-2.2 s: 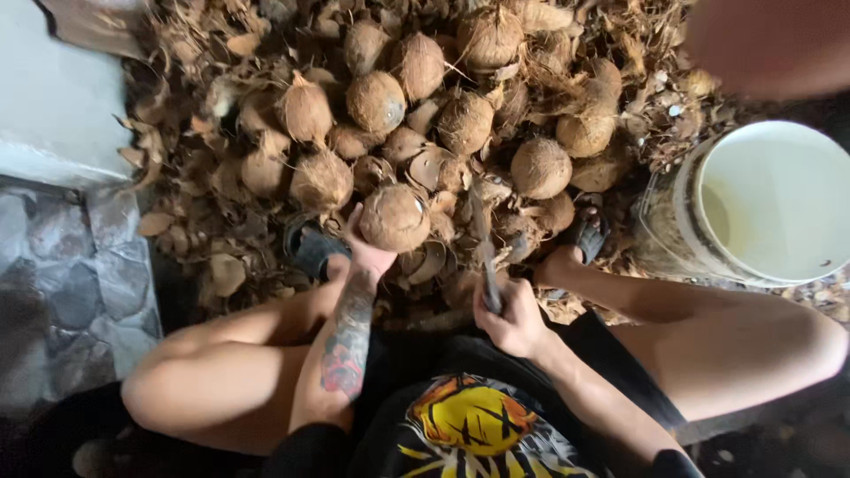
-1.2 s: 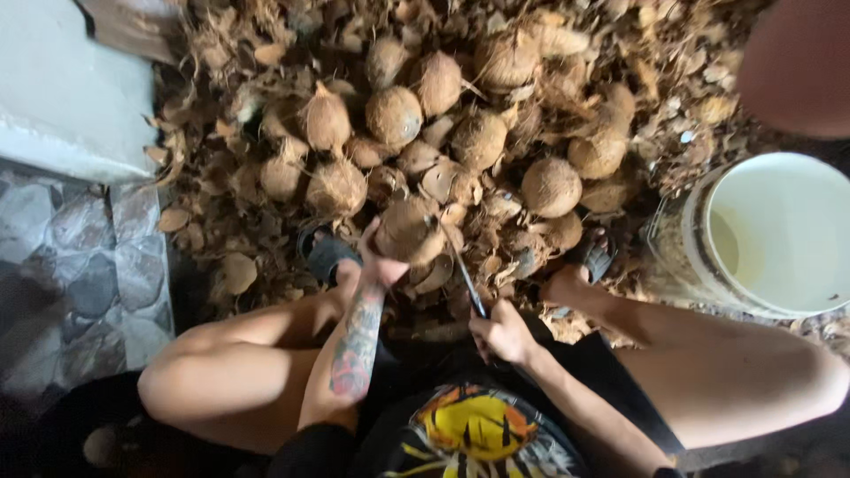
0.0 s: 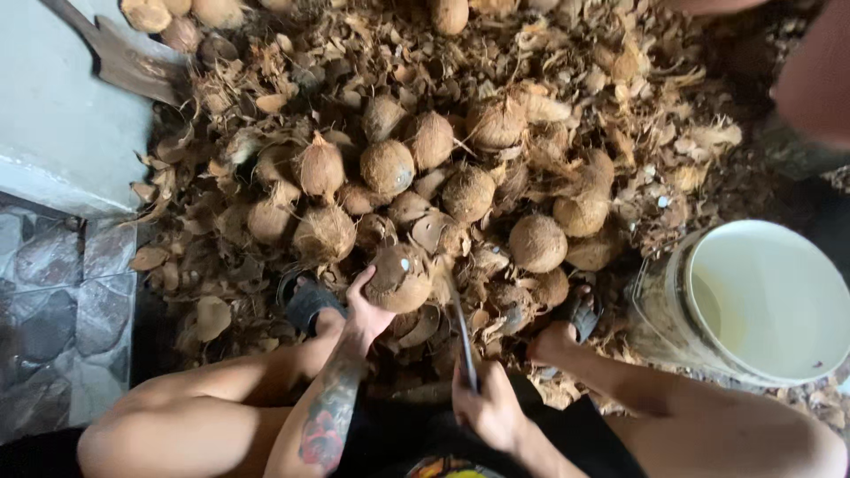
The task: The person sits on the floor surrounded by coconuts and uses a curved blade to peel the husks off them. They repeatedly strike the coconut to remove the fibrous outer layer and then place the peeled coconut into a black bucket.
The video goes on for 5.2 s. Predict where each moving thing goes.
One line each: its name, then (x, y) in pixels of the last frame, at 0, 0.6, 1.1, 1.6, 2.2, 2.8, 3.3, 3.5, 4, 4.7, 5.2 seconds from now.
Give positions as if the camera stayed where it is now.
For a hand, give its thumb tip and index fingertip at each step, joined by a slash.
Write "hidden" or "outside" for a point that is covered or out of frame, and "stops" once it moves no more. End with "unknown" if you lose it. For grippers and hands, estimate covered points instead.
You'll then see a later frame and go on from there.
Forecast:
brown coconut with white spots: (398, 279) (396, 284) (402, 290) (404, 292) (402, 298) (402, 310) (401, 294) (402, 298) (401, 304) (401, 309) (404, 302)
curved blade with black handle: (462, 332) (509, 304) (473, 319) (459, 318) (473, 322) (531, 322) (497, 336) (506, 384) (511, 417) (490, 346) (464, 343)
left hand: (371, 276)/(393, 266) (391, 285)/(391, 265) (389, 304)/(382, 276) (374, 301)/(390, 284) (397, 299)/(390, 274) (380, 284)/(405, 288) (385, 288)/(396, 272) (376, 279)/(405, 287) (379, 279)/(401, 287) (370, 307)/(393, 277) (379, 285)/(395, 280)
right hand: (457, 400)/(461, 407) (501, 346)/(512, 350) (477, 386)/(478, 399) (476, 388)/(467, 377) (476, 384)/(488, 395) (492, 391)/(495, 404) (487, 385)/(493, 394) (489, 387)/(481, 386) (492, 400)/(494, 404) (484, 390)/(491, 422) (475, 388)/(470, 373)

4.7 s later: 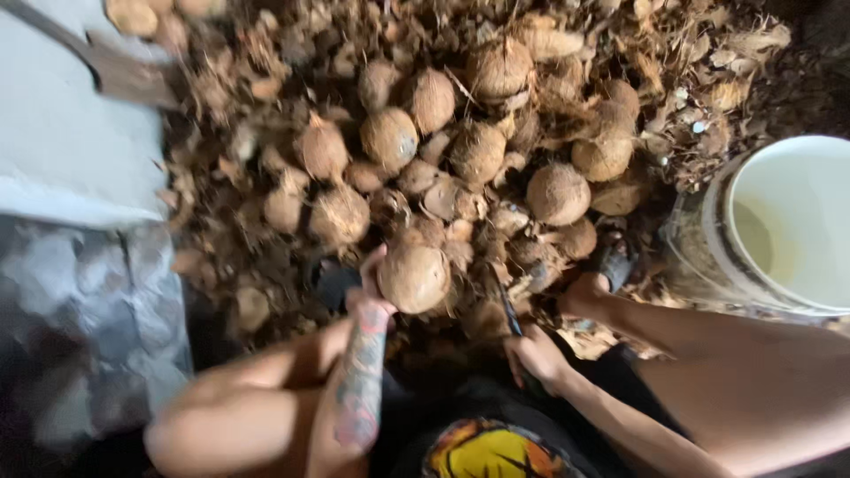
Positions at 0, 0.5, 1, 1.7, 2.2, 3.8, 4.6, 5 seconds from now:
brown coconut with white spots: (414, 276) (419, 268) (422, 283) (420, 274) (411, 258) (415, 242) (415, 253) (415, 259)
curved blade with black handle: (507, 305) (481, 304) (489, 305) (478, 305) (477, 298) (465, 277) (484, 267) (468, 290)
left hand: (382, 277)/(404, 245) (392, 255)/(408, 247) (413, 286)/(411, 252) (386, 253)/(405, 250) (378, 246)/(397, 239) (373, 249)/(385, 262) (400, 253)/(412, 235) (393, 244)/(418, 245)
right hand: (504, 348)/(512, 379) (496, 346)/(490, 332) (504, 357)/(511, 358) (493, 358)/(491, 349) (484, 352)/(490, 345) (488, 352)/(488, 342) (496, 325)/(492, 329) (492, 350)/(485, 337)

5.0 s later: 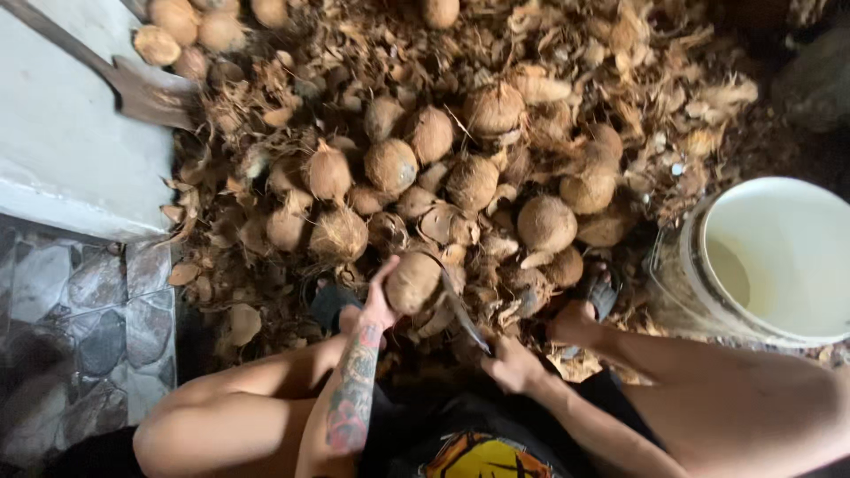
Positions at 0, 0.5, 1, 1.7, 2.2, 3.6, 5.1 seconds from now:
curved blade with black handle: (464, 312) (451, 314) (602, 436) (449, 311) (606, 409) (480, 324) (478, 288)
left hand: (393, 267)/(416, 270) (381, 266)/(403, 265) (403, 280)/(405, 268) (406, 274)/(404, 274) (412, 288)/(414, 275) (400, 279)/(408, 266) (384, 266)/(404, 270)
right hand: (486, 370)/(479, 358) (477, 365)/(480, 367) (493, 372)/(494, 377) (470, 361)/(476, 364) (501, 361)/(504, 373) (482, 362)/(480, 366) (480, 354)/(485, 364)

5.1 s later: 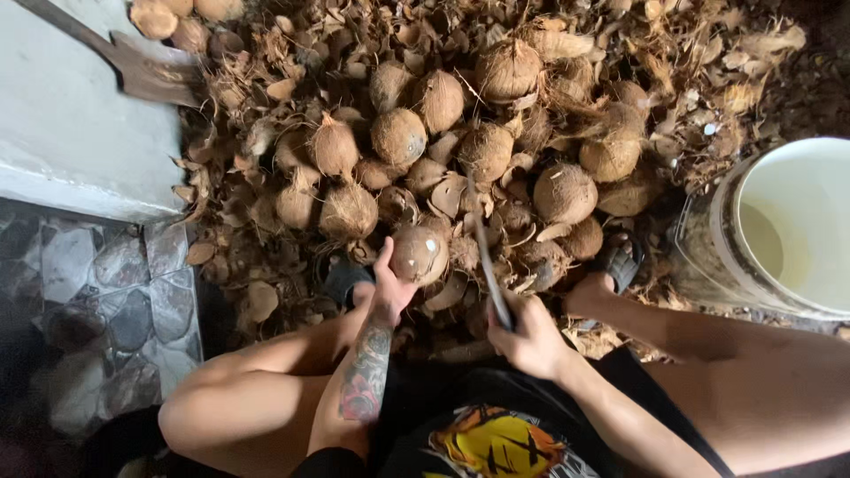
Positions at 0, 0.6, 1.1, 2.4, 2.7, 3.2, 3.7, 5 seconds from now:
curved blade with black handle: (487, 263) (482, 280) (467, 264) (447, 285) (466, 271) (470, 294) (646, 407) (509, 198)
left hand: (391, 241)/(412, 245) (387, 240)/(404, 239) (378, 238)/(411, 251) (381, 235)/(407, 224) (382, 252)/(413, 230) (389, 253)/(409, 242) stops
right hand: (490, 329)/(496, 340) (484, 346)/(489, 344) (489, 344)/(487, 335) (462, 360)/(469, 369) (456, 373)/(462, 357) (482, 354)/(481, 339) (503, 373)/(512, 368) (496, 255)/(507, 238)

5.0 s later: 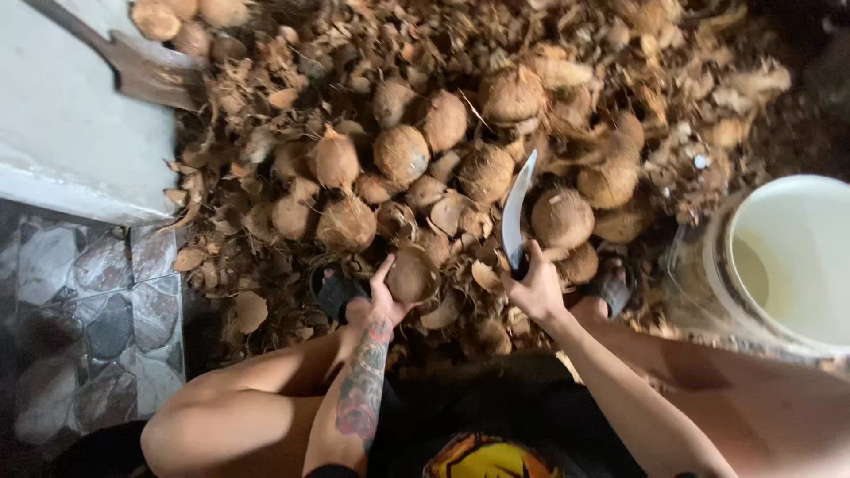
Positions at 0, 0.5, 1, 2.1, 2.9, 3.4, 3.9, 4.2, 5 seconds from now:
brown coconut with white spots: (410, 276) (398, 263) (363, 256) outside outside outside hidden hidden hidden
curved blade with black handle: (514, 223) (468, 122) (462, 116) hidden hidden hidden (480, 140) stops
large round brown coconut: (562, 218) (562, 218) (562, 218) (562, 218) (562, 218) (562, 218) (562, 218) (562, 218) (570, 237)
left hand: (392, 254)/(407, 262) (376, 248)/(395, 252) (335, 243)/(358, 240) outside outside outside (56, 316)/(107, 257) (444, 258)/(426, 240) (455, 255)/(420, 223)
right hand: (499, 279)/(511, 262) (474, 173)/(483, 155) (474, 168)/(478, 141) outside/(86, 468) outside (134, 462)/(151, 436) (421, 85)/(421, 94) (567, 210)/(592, 204) (568, 239)/(604, 219)

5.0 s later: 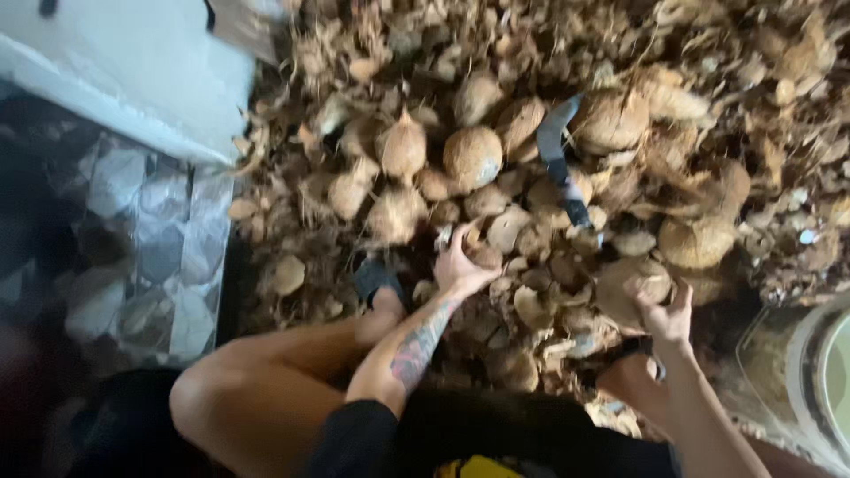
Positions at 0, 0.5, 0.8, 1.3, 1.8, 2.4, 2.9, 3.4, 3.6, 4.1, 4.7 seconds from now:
large round brown coconut: (632, 291) (481, 232) (409, 176) (419, 184) stops
small brown coconut: (348, 195) (348, 195) (358, 173) (366, 184) (449, 223) (458, 248) (508, 286) (451, 242) (453, 235) (434, 229) (441, 225)
round brown coconut: (622, 308) (622, 308) (622, 308) (622, 308) (629, 308) (634, 301) (604, 306) (575, 311) (573, 314) (502, 222) (509, 232)
coconut shell fragment: (481, 248) (416, 195) (413, 192) (408, 187) stops
left hand: (502, 275)/(472, 232) (399, 198)/(345, 165) (368, 170)/(330, 152) (379, 181)/(350, 154) (462, 251)/(461, 212) (484, 293)/(496, 274) (530, 278)/(511, 258) (483, 229)/(451, 214) (480, 215)/(445, 219) (427, 204)/(424, 217) (435, 218)/(429, 211)
right hand: (627, 287)/(674, 276) (460, 249)/(492, 183) (407, 216)/(406, 168) (474, 261)/(466, 226) (608, 331)/(618, 290) (621, 319)/(616, 275) (563, 303)/(556, 253) (542, 324)/(583, 292) (565, 342)/(575, 296) (483, 258)/(513, 214) (519, 334)/(522, 315)

